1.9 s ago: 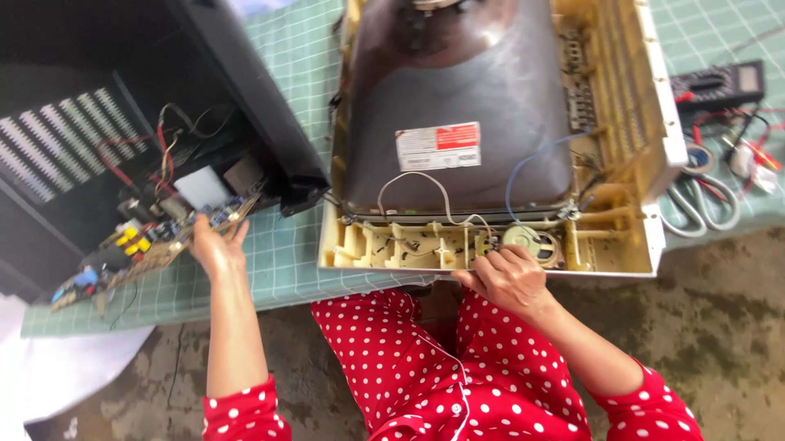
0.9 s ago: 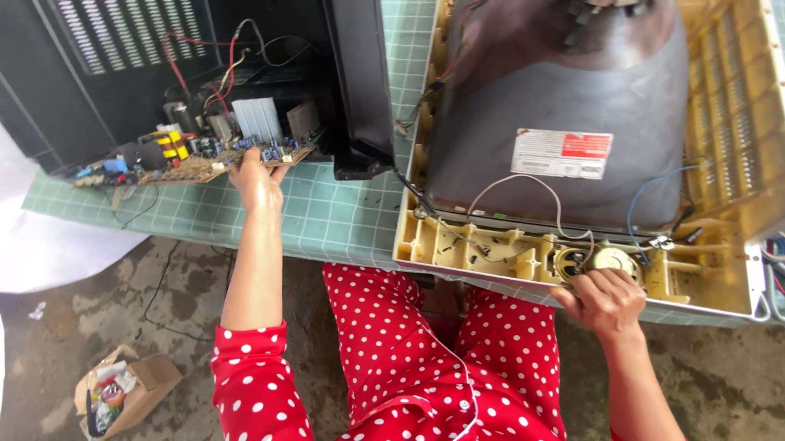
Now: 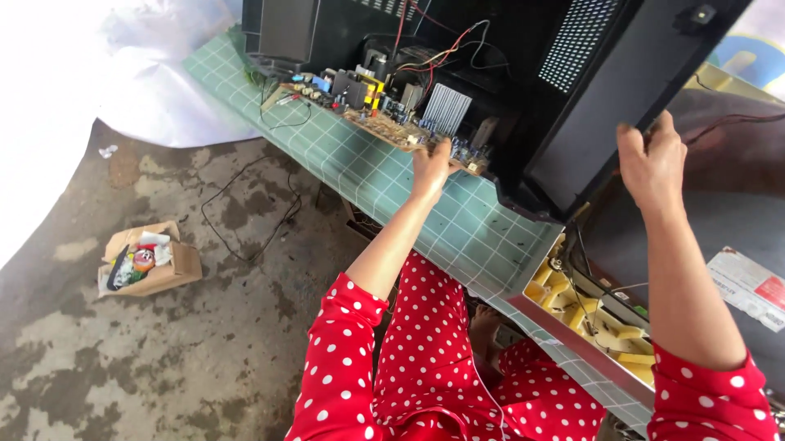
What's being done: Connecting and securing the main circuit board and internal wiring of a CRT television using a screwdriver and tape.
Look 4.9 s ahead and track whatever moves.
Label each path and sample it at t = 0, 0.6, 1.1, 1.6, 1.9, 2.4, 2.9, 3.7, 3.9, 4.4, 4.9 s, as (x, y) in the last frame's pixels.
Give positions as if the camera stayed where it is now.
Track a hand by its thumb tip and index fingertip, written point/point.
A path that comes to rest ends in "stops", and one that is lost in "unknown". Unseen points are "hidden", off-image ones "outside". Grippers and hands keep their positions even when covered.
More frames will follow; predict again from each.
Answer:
black TV back cover: (503, 74) (508, 69) (520, 77) (504, 70) (504, 75) (519, 85) (533, 145) (555, 210) stops
main circuit board: (386, 116) (384, 109) (388, 107) (396, 103) stops
left hand: (449, 140)/(427, 145) (447, 135)/(421, 136) (444, 127)/(419, 128) (345, 173)/(321, 186) (346, 180)/(341, 188) (340, 217)/(345, 221) (364, 252)/(368, 255) (405, 246)/(401, 244) (423, 263)/(420, 264) (522, 321)/(521, 334) (535, 343)/(532, 339)
right hand: (629, 129)/(637, 139) (637, 141)/(657, 124) (628, 143)/(632, 137) (627, 142)/(631, 136) (628, 139)/(630, 136) (626, 137)/(631, 130) (605, 137)/(621, 159) outside outside (581, 405)/(579, 393) (583, 433)/(579, 421)

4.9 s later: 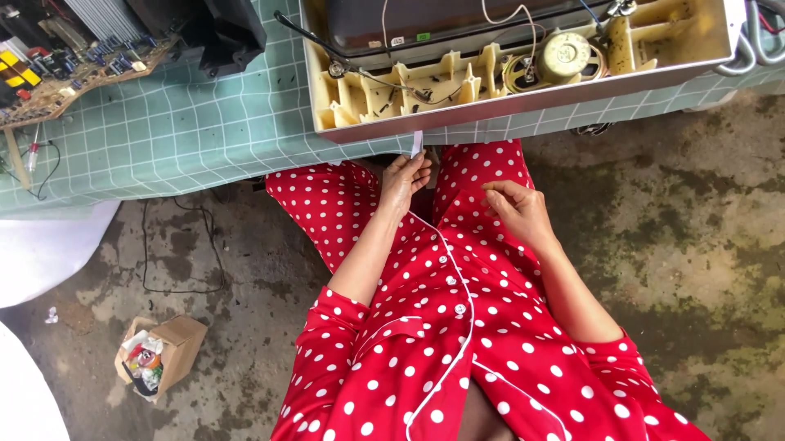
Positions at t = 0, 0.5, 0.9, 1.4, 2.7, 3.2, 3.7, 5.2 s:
grey-handled scissors: (754, 43) (754, 43) (754, 43) (762, 15) outside (585, 208) (483, 187) (457, 172)
left hand: (423, 155)/(423, 153) (418, 155)/(420, 150) (405, 149)/(411, 150) (416, 157)/(416, 157) (420, 159)/(421, 158) (419, 168)/(420, 165) (419, 169)/(421, 171) (421, 172)/(423, 174)
right hand: (488, 195)/(482, 187) (500, 193)/(493, 185) (671, 116)/(650, 128) (758, 48)/(765, 25) outside (595, 239)/(586, 168) (488, 222)/(488, 175) (469, 185)/(455, 158)

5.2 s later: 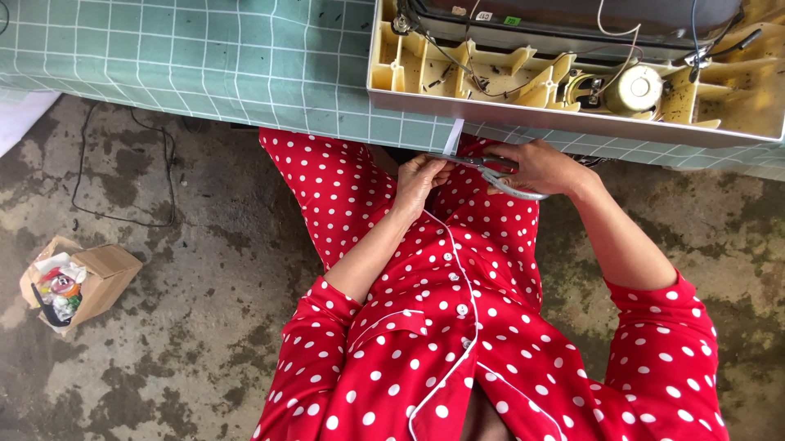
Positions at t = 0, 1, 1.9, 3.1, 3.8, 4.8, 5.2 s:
grey-handled scissors: (485, 169) (500, 182) (487, 173) (506, 198) (526, 218) (488, 223) (497, 221)
small piece of white tape: hidden hidden hidden (412, 156) (264, 141) (346, 138) (348, 138)
left hand: (446, 159)/(446, 161) (443, 159)/(444, 157) (444, 160)/(446, 159) (414, 155)/(416, 156) (282, 144)/(272, 140) (353, 141)/(349, 140) (326, 136)/(325, 138)
right hand: (496, 186)/(486, 154) (499, 210)/(503, 167) (499, 189)/(487, 159) (500, 221)/(500, 188) (514, 233)/(518, 197) (478, 240)/(478, 202) (488, 239)/(492, 202)

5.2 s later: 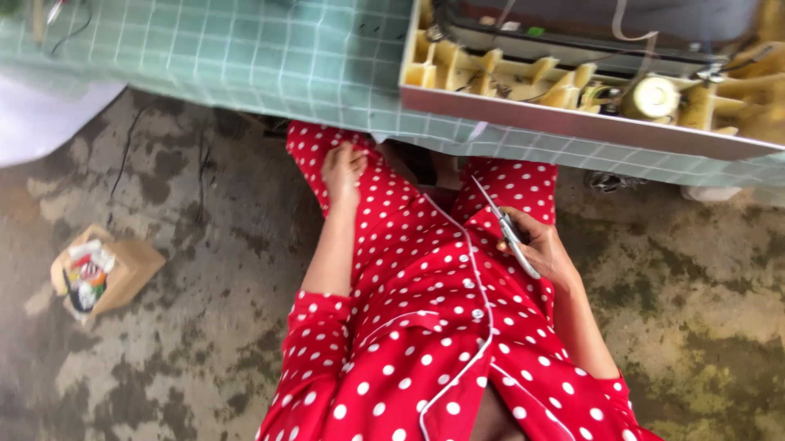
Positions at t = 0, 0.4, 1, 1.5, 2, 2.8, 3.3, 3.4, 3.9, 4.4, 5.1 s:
grey-handled scissors: (507, 228) outside outside outside outside outside stops
small piece of white tape: (368, 148) (371, 148) (375, 147) (379, 144) (396, 145) (481, 185) (506, 210) (513, 214) (506, 199) (504, 174) hidden
left hand: (348, 145)/(347, 147) (334, 150)/(338, 151) (373, 151)/(373, 147) (381, 146)/(379, 144) (401, 146)/(399, 147) (477, 191)/(483, 193) (504, 216)/(515, 218) (506, 216)/(517, 215) (500, 198)/(509, 196) (499, 178)/(508, 173) (520, 45)/outside
right hand: (498, 245)/(502, 210) outside outside outside outside (488, 193)/(488, 180) (511, 212)/(511, 209) (529, 211)/(530, 208) (608, 216)/(606, 225) (608, 212)/(611, 201) (635, 185)/(639, 176)

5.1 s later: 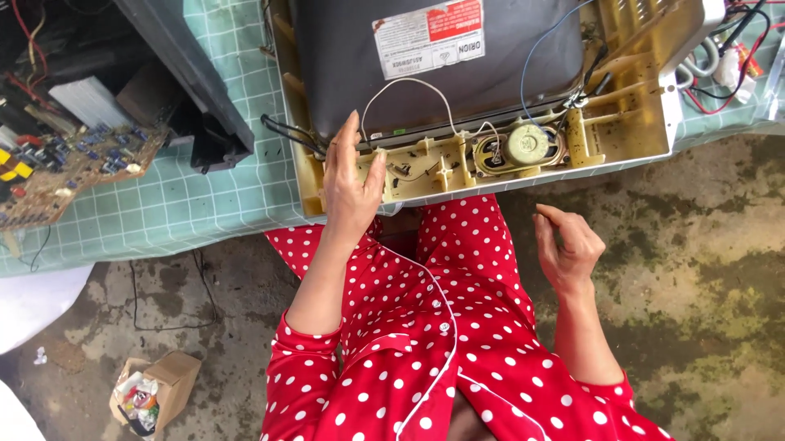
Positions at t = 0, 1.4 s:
white speaker wire: (429, 86) (504, 66)
left hand: (379, 154)/(352, 115) (364, 162)/(350, 123)
right hand: (538, 214)/(536, 208) (502, 140)/(499, 146)

